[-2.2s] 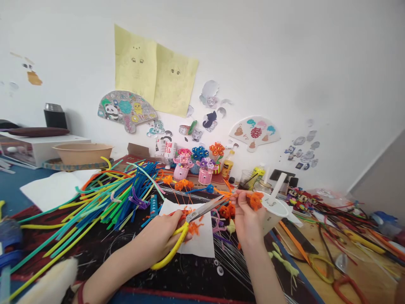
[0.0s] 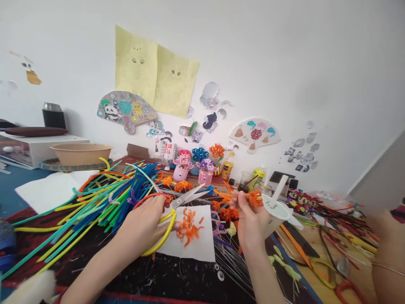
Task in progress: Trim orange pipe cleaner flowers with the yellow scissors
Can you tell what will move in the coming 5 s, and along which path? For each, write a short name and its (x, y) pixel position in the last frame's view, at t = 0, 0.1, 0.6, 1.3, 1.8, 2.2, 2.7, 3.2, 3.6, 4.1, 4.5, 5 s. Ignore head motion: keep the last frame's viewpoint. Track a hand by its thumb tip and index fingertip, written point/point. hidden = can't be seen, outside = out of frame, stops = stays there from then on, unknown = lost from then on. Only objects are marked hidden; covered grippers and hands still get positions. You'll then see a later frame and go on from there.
yellow and red handled scissors: (174, 205) (175, 202) (183, 210) (183, 213) (183, 213) (182, 214) (183, 214) (176, 205) (163, 196) (180, 200) (182, 213) (181, 211)
orange pipe cleaner flower: (254, 198) (253, 197) (245, 188) (244, 187) (244, 187) (245, 187) (245, 187) (244, 186) (245, 187) (221, 184) (229, 188) (233, 187)
left hand: (176, 220)/(167, 212) (176, 218)/(167, 209) (183, 221)/(174, 216) (185, 223)/(174, 223) (185, 221)/(171, 226) (186, 223)/(170, 226) (185, 225)/(166, 227) (175, 220)/(168, 219) (156, 203)/(153, 197) (179, 209)/(170, 206) (176, 226)/(170, 222) (174, 224)/(170, 212)
right hand: (239, 192)/(241, 195) (239, 192)/(240, 195) (235, 193)/(235, 199) (239, 192)/(236, 197) (240, 192)/(237, 196) (240, 193)/(237, 197) (240, 193)/(238, 196) (238, 192)/(237, 198) (238, 192)/(237, 201) (214, 190)/(213, 194) (219, 193)/(219, 198) (222, 191)/(223, 195)

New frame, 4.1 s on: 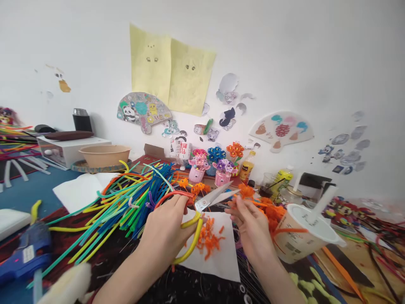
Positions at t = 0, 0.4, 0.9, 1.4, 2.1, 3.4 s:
yellow and red handled scissors: (199, 207) (202, 221) (200, 218) (200, 219) (201, 220) (199, 223)
orange pipe cleaner flower: (246, 191) (256, 197) (261, 196) (263, 196) (263, 196) (238, 201)
left hand: (199, 218)/(189, 212) (196, 235)/(189, 229) (193, 232)/(188, 218) (195, 233)/(189, 225) (201, 236)/(188, 233) (209, 231)/(199, 243)
right hand: (238, 198)/(236, 202) (244, 201)/(243, 207) (248, 200)/(247, 203) (250, 200)/(249, 203) (251, 199)/(248, 202) (232, 209)/(230, 216)

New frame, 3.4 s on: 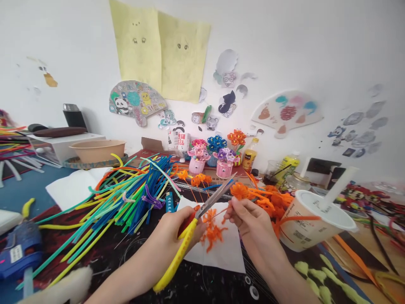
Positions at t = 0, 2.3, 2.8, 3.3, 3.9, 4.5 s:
yellow and red handled scissors: (197, 216) (178, 194) (179, 195) (181, 198) (192, 194) (183, 194)
orange pipe cleaner flower: hidden (216, 195) (216, 195) (216, 195) (244, 185) (245, 199)
left hand: (208, 225)/(197, 238) (190, 203)/(183, 215) (191, 205)/(184, 217) (193, 207)/(186, 219) (201, 203)/(192, 214) (190, 211)/(183, 206)

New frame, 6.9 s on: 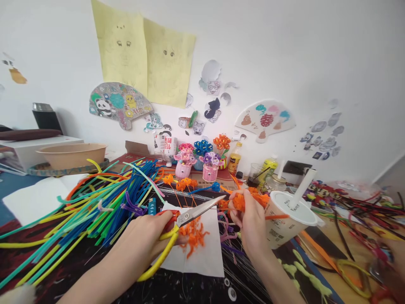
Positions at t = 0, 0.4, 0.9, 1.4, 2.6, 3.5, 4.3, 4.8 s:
orange pipe cleaner flower: (239, 202) (235, 203) (230, 205) stops
left hand: (180, 235)/(165, 239) (172, 231)/(165, 227) (181, 240)/(170, 233) (178, 238)/(168, 236) (181, 242)/(170, 242) (181, 245)/(170, 243) (175, 239)/(165, 244) (171, 239)/(166, 228)
right hand: (242, 189)/(232, 200) (237, 192)/(229, 203) (233, 192)/(224, 204) stops

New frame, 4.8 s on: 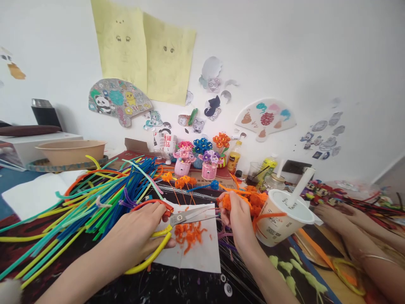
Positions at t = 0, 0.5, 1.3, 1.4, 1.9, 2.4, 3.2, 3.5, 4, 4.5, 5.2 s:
yellow and red handled scissors: (175, 220) (164, 230) (173, 217) (173, 216) (173, 218) (173, 219) (169, 215) (169, 215) (168, 216) (168, 218) (169, 211)
left hand: (168, 236)/(164, 225) (159, 238)/(157, 231) (171, 227)/(158, 227) (171, 227)/(157, 229) (171, 229)/(159, 230) (169, 230)/(154, 234) (168, 232)/(162, 218) (166, 231)/(160, 220) (166, 232)/(158, 224) (168, 235)/(152, 233) (162, 229)/(157, 221)

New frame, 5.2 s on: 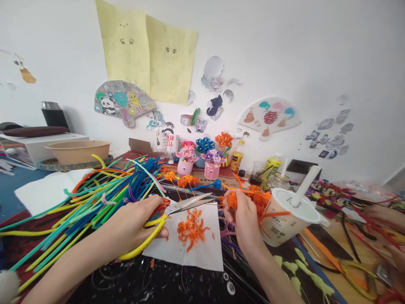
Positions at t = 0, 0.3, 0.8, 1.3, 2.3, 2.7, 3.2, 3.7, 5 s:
yellow and red handled scissors: (171, 209) (177, 214) (180, 218) (180, 218) (179, 219) (178, 219) (178, 217) (179, 220) (178, 212)
left hand: (165, 226)/(161, 219) (176, 234)/(166, 223) (179, 235)/(167, 226) (177, 233)/(164, 228) (175, 231)/(158, 232) (175, 231)/(155, 232) (175, 238)/(164, 230) (175, 236)/(162, 234) (172, 229)/(165, 225)

